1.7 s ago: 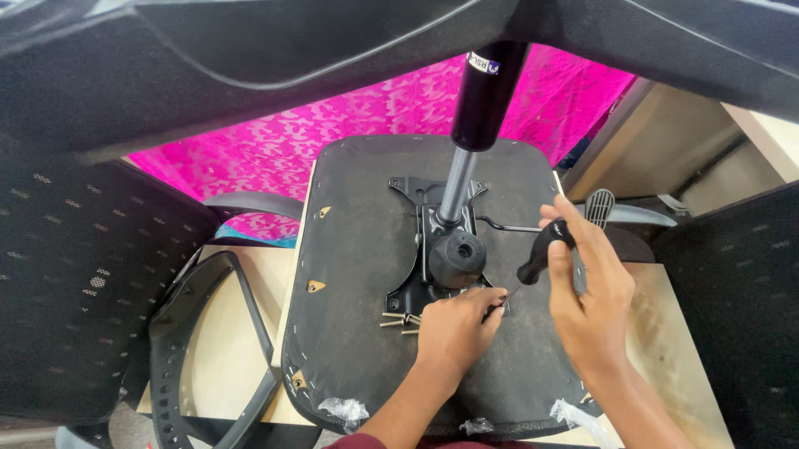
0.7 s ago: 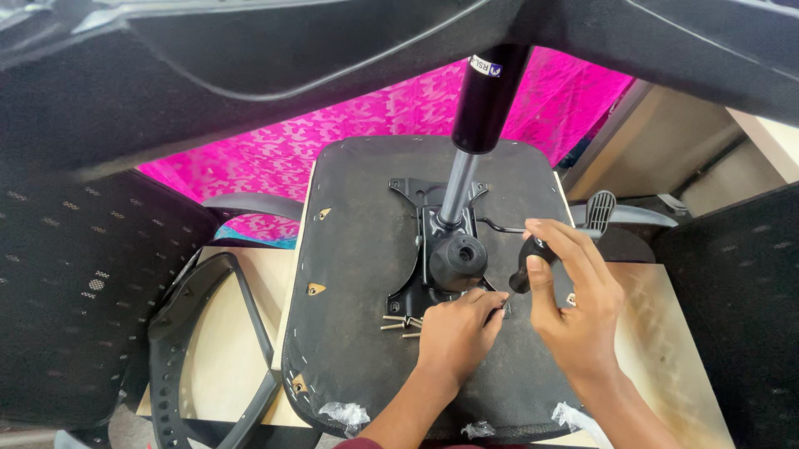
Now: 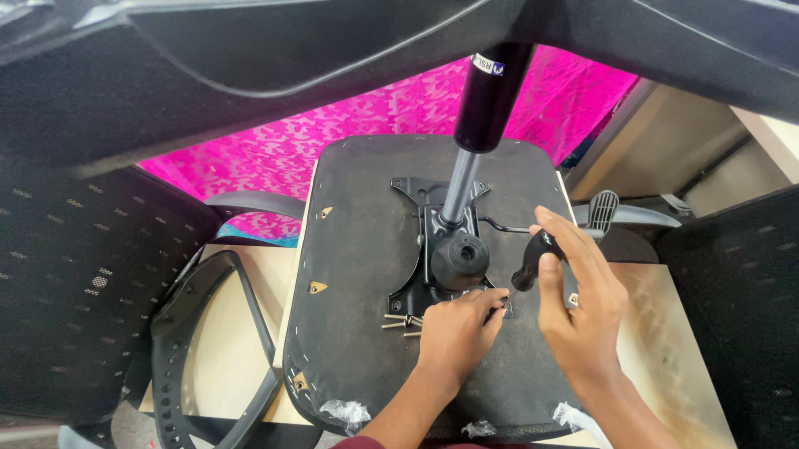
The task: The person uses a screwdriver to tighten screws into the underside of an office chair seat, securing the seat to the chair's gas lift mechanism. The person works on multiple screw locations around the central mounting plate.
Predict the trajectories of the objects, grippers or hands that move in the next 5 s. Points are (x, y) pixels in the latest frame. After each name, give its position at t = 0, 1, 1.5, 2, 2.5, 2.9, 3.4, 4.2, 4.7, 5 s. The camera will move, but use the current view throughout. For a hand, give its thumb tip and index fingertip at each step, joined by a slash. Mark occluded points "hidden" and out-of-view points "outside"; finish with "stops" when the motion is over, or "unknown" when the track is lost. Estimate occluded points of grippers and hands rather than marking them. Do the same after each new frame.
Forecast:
black-handled screwdriver: (531, 266) (532, 267) (547, 272) (538, 270) (553, 265) (595, 247) (560, 261) (539, 272) (454, 241) (439, 237)
long silver screw: hidden hidden hidden hidden (500, 309) (465, 317) stops
left hand: (500, 312)/(503, 294) (500, 311)/(503, 294) (499, 311)/(504, 295) (500, 311)/(503, 295) (505, 310)/(507, 301) (457, 330)/(453, 314) (434, 338)/(423, 327) (414, 345)/(404, 341) (390, 304)/(384, 293) (395, 307)/(389, 294)
right hand: (547, 258)/(546, 221) (538, 255)/(548, 225) (533, 246)/(571, 228) (542, 255)/(553, 229) (536, 253)/(567, 217) (598, 224)/(647, 195) (551, 245)/(597, 216) (529, 258)/(570, 216) (444, 227)/(474, 178) (428, 221)/(450, 172)

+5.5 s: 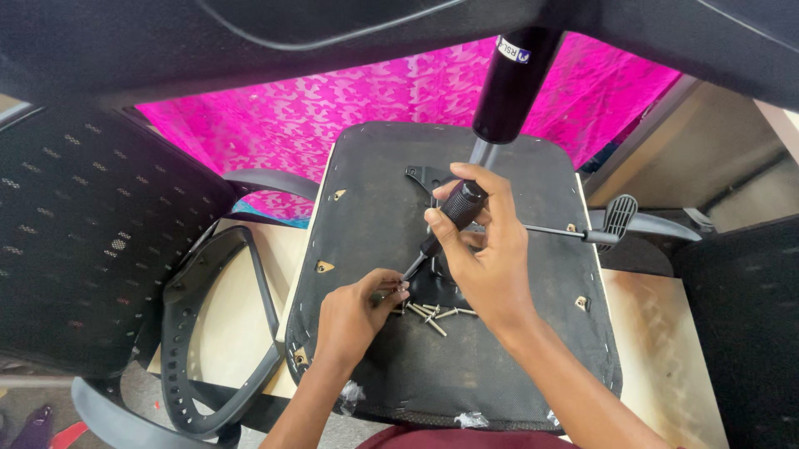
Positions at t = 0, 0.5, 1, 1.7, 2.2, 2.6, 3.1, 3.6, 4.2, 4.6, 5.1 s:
black-handled screwdriver: (443, 229) (425, 234) (407, 242) (401, 242) (406, 250) (410, 248) (398, 238) (408, 238) (411, 241) (413, 243) (403, 236)
right hand: (431, 216)/(456, 169) (420, 232)/(419, 181) (402, 243)/(396, 200) (411, 238)/(398, 197) (391, 237)/(391, 204) (394, 243)/(393, 204) (404, 234)/(394, 190) (389, 240)/(386, 204) (384, 241)/(387, 207) (382, 246)/(383, 206) (407, 233)/(388, 194)

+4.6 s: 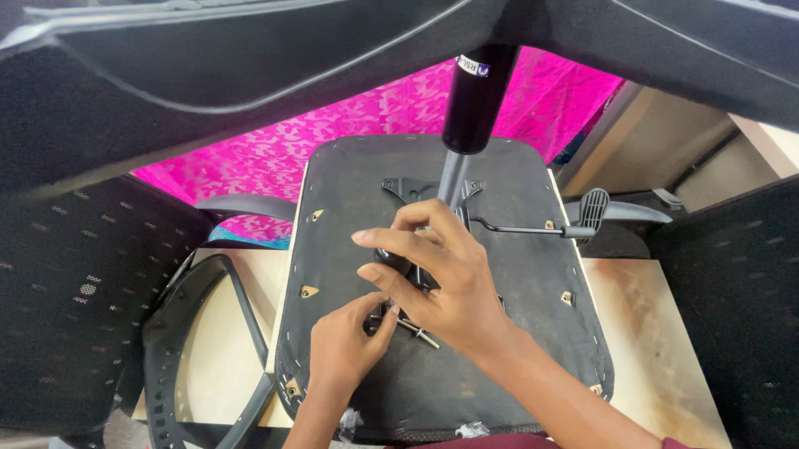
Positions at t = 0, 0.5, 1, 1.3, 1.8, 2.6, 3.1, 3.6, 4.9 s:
black-handled screwdriver: (392, 262) (381, 257) (383, 263) (386, 262) (370, 256) (360, 259) (380, 267) (383, 262) (374, 257)
left hand: (395, 310)/(387, 297) (391, 311)/(383, 297) (394, 311)/(383, 301) (393, 311)/(381, 304) (392, 317)/(383, 302) (391, 321)/(381, 306) (389, 319)/(376, 310) (391, 318)/(383, 299) (390, 317)/(382, 301)
right hand: (362, 269)/(358, 229) (385, 253)/(361, 217) (349, 269)/(346, 229) (356, 265)/(348, 231) (374, 269)/(349, 227) (371, 267)/(341, 232) (347, 271)/(334, 240) (363, 264)/(345, 230) (356, 261)/(340, 229)

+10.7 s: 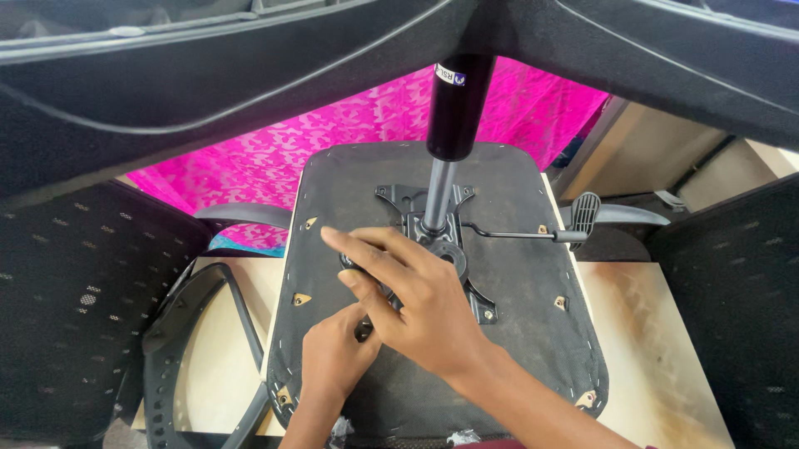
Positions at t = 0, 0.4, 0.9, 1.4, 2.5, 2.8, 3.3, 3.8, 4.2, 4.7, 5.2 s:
black-handled screwdriver: (357, 267) (365, 289) (351, 272) (368, 277) (353, 269) (364, 278) (344, 276) (369, 283) (359, 282) (352, 277) (358, 288)
right hand: (343, 276)/(328, 230) (330, 295)/(323, 259) (354, 276)/(333, 238) (337, 277)/(338, 246) (346, 279)/(330, 243) (335, 280)/(333, 244) (348, 282)/(328, 245) (333, 283)/(336, 247) (342, 281)/(329, 247) (353, 285)/(334, 242) (334, 294)/(324, 259)

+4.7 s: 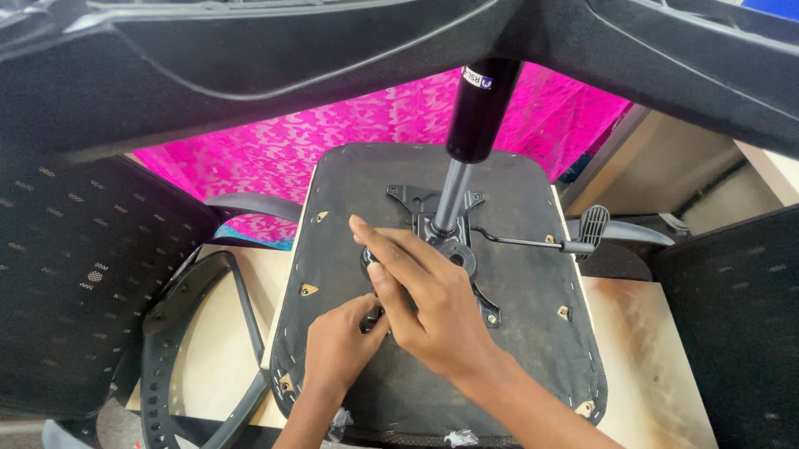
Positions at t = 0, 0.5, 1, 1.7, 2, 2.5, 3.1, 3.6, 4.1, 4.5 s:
right hand: (372, 272)/(356, 228) (353, 279)/(347, 244) (359, 269)/(351, 224) (356, 271)/(349, 237) (349, 276)/(350, 242) (374, 268)/(357, 232) (345, 280)/(344, 246) (357, 278)/(344, 238) (350, 278)/(342, 239) (345, 278)/(343, 246)

